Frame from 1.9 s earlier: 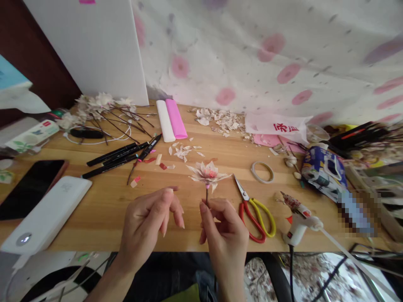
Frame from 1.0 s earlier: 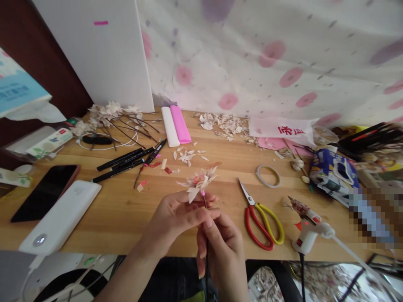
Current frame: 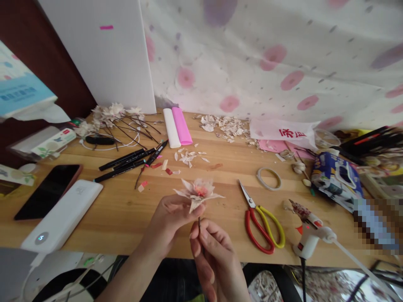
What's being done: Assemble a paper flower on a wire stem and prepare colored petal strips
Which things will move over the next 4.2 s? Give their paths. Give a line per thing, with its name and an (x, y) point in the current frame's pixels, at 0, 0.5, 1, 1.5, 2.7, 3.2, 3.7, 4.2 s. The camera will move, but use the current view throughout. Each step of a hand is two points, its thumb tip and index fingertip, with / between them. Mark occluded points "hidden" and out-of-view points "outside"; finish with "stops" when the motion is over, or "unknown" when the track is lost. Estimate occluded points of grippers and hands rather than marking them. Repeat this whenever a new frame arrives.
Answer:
pale pink paper flower on a wire stem: (198, 194) (185, 199) (185, 201) (191, 189) (197, 194) (196, 191) (198, 192) (200, 193)
left hand: (203, 205)/(204, 211) (196, 215)/(192, 215) (190, 212)/(191, 217) (193, 204)/(201, 213) (199, 203)/(196, 218) (196, 200)/(200, 211) (203, 210)/(203, 215) (200, 208)/(215, 213)
right hand: (201, 226)/(193, 237) (196, 234)/(189, 253) (201, 238)/(196, 261) (204, 238)/(203, 252) (200, 244)/(197, 265) (201, 249)/(204, 260) (199, 246)/(204, 263) unknown

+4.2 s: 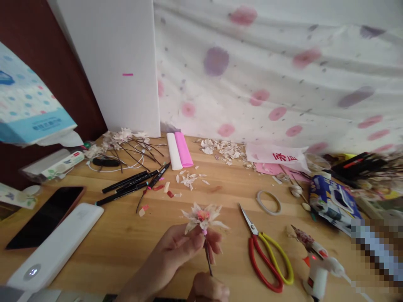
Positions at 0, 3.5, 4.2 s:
pale pink paper flower on a wire stem: (204, 220) (173, 196) (162, 168)

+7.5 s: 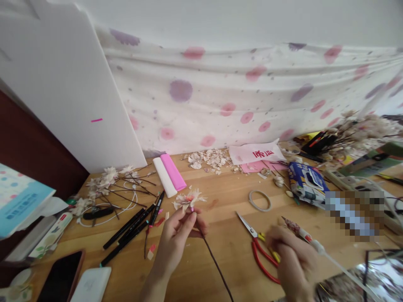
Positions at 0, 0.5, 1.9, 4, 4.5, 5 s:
pale pink paper flower on a wire stem: (190, 201) (198, 200) (186, 209) hidden hidden (172, 236)
left hand: (198, 212)/(201, 213) (207, 211)/(208, 216) (209, 225)/(202, 236) unknown

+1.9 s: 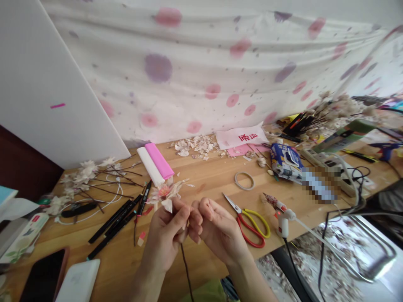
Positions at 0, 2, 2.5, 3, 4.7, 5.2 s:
pale pink paper flower on a wire stem: (167, 195) hidden hidden (156, 222) (168, 233) (158, 222)
right hand: (210, 211)/(210, 223) (198, 221)/(194, 228) (189, 223)/(186, 227) (185, 225)/(183, 229) (201, 213)/(197, 217) (201, 214)/(197, 215)

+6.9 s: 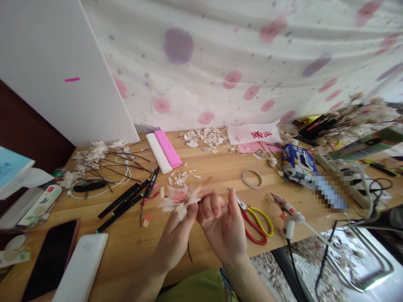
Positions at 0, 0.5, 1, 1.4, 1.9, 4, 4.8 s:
pale pink paper flower on a wire stem: (181, 201) (165, 205) (193, 224) (175, 220) (174, 211) (140, 190) (132, 198)
left hand: (196, 198)/(208, 193) (187, 201)/(195, 183) (215, 223)/(220, 215) (194, 219)/(205, 220) (192, 212)/(195, 220) (172, 193)/(172, 198) (174, 198)/(180, 204)
right hand: (235, 186)/(221, 219) (261, 193)/(211, 174) unknown

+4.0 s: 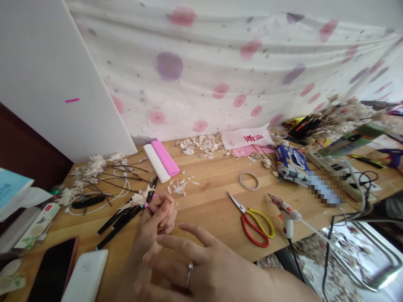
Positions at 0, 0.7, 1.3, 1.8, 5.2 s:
pale pink paper flower on a wire stem: (140, 200) (133, 207) (136, 229) (125, 216) (147, 207)
left hand: (170, 200)/(171, 205) (173, 204)/(179, 211) (201, 228)/(184, 232) (161, 201)/(176, 221) (164, 215)/(165, 182)
right hand: outside/(139, 289) outside/(166, 301) (198, 228)/(195, 243) (199, 235)/(219, 247) unknown

